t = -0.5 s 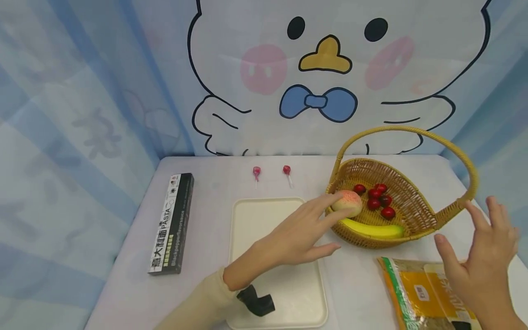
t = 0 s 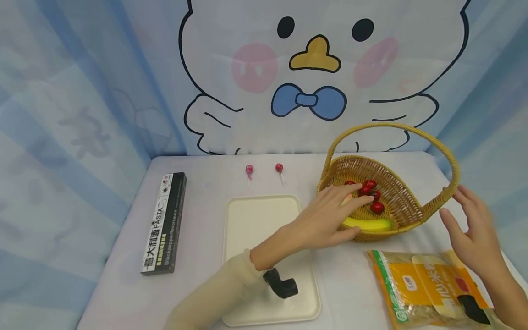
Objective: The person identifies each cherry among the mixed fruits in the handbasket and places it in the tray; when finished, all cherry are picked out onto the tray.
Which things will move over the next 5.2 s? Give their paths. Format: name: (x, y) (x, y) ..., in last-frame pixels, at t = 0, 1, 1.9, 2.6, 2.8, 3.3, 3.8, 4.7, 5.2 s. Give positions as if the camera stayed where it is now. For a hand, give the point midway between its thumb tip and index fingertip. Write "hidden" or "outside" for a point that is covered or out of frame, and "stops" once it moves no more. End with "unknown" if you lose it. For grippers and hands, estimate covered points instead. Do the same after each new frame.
red cherry with stem: (377, 208) (377, 208) hidden hidden hidden hidden (388, 205) (389, 202) (370, 199)
left hand: (366, 213) (394, 200) (394, 205) (388, 210) (387, 212) (384, 212) (392, 211) (399, 208) (381, 204)

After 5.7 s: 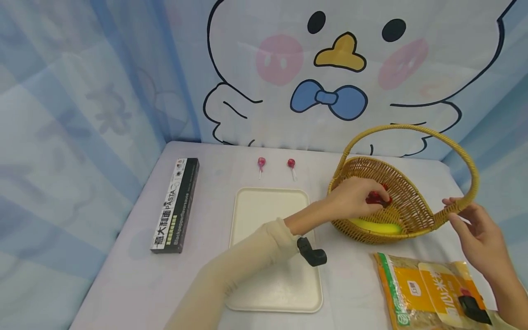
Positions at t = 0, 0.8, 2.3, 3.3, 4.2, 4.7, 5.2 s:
red cherry with stem: (375, 197) (336, 210) (258, 202) (253, 207) stops
left hand: (383, 205) (343, 212) (264, 205) (260, 210) (259, 211) (260, 209) (271, 205)

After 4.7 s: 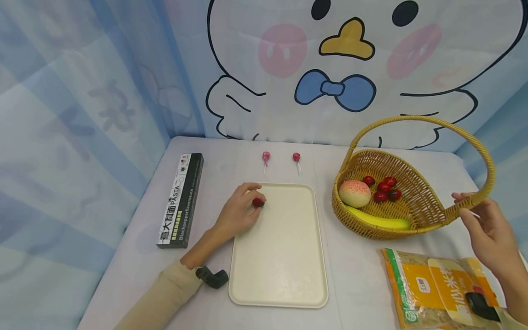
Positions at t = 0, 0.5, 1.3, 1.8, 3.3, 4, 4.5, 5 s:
left hand: (264, 204) (276, 200) (323, 198) (351, 199) (406, 193) (411, 199) (398, 213) (391, 217)

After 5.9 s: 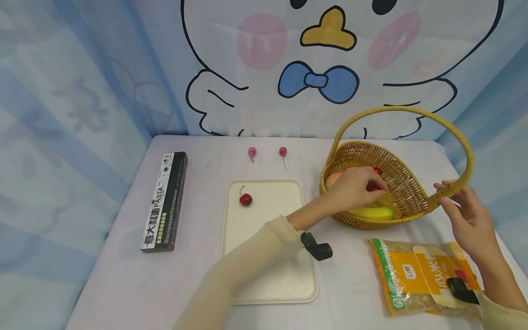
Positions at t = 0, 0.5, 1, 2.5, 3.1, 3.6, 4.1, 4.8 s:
red cherry with stem: (372, 187) (345, 189) (310, 188) (264, 194) (262, 198) stops
left hand: (384, 191) (358, 193) (320, 190) (277, 191) (309, 188) (357, 187) (386, 183) (392, 185)

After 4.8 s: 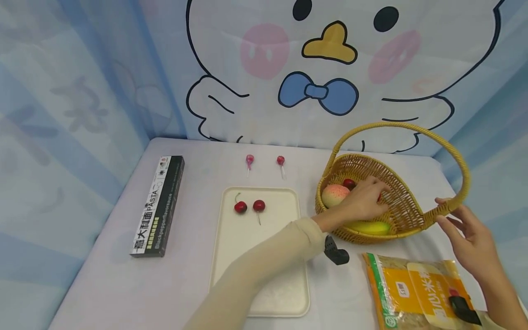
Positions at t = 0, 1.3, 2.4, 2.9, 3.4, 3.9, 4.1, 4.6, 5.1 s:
red cherry with stem: hidden hidden (381, 194) (367, 186) (335, 186) (297, 193) (290, 199) (285, 203) (286, 207)
left hand: (389, 198) (379, 209) (387, 198) (372, 187) (338, 187) (303, 194) (295, 198) (292, 204) (292, 207)

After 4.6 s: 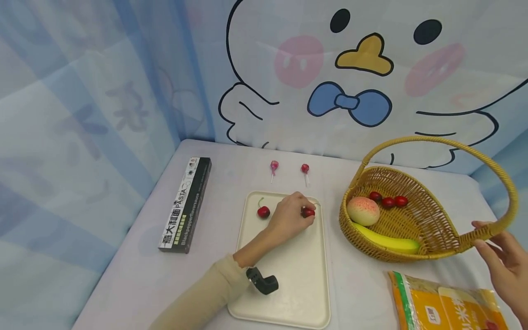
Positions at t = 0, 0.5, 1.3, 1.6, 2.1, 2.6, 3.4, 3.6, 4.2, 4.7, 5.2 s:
left hand: (315, 213) (315, 216) (323, 205) (334, 200) (364, 198) (392, 198) (404, 198) (406, 197) unknown

